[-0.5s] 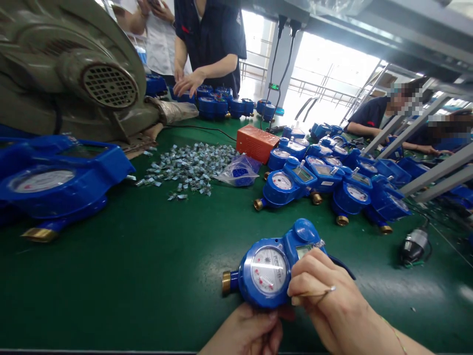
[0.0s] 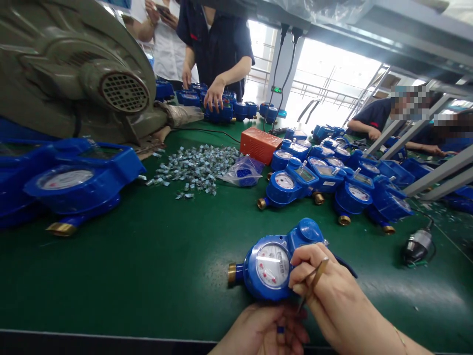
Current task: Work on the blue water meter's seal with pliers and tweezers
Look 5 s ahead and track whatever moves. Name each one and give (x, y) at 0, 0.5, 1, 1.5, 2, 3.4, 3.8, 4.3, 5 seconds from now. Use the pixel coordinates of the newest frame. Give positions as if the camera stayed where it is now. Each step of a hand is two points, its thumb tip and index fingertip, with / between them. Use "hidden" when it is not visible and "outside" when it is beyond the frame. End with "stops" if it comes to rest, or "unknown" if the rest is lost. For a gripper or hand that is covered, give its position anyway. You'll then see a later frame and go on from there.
metal tweezers: (313, 283) (306, 268) (312, 276) (313, 272) (311, 265) (367, 304) (373, 309) (365, 302) (358, 298)
small blue seal cap: (281, 329) (293, 324) (295, 326) (295, 324) (296, 323) hidden hidden hidden hidden
left hand: (289, 301)/(302, 320) (298, 295)/(315, 311) (298, 296)/(310, 309) (298, 294)/(309, 307) (298, 294)/(309, 306) (316, 289)/(326, 296) (318, 288)/(327, 296) (316, 288)/(327, 298) (318, 290)/(328, 290)
right hand: (307, 284)/(298, 296) (303, 274)/(295, 284) (307, 278)/(297, 291) (303, 275)/(298, 288) (303, 271)/(299, 283) (346, 295)/(335, 285) (348, 296)/(338, 286) (342, 294)/(332, 285) (339, 290)/(329, 290)

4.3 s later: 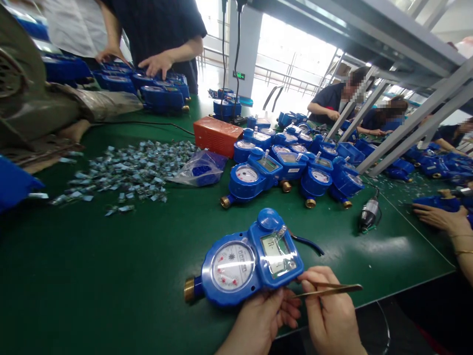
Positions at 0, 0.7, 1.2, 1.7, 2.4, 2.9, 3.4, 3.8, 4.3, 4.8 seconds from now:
metal tweezers: (329, 291) (323, 288) (311, 267) (329, 299) (318, 276) (312, 271) (329, 311) (321, 331) (322, 324) (312, 273)
left hand: (285, 288)/(296, 294) (286, 289)/(296, 286) (286, 287)/(296, 285) (288, 288)/(297, 289) (286, 287)/(296, 289) (284, 288)/(295, 286) (287, 288)/(297, 291) (286, 287)/(294, 287) (285, 285)/(293, 288) (285, 286)/(297, 296)
right hand: (309, 288)/(298, 281) (305, 284)/(296, 287) (302, 270)/(296, 279) (306, 293)/(297, 285) (304, 282)/(298, 293) (302, 275)/(295, 284) (303, 297)/(296, 287) (297, 303)/(295, 293) (297, 305)/(291, 294) (300, 272)/(302, 291)

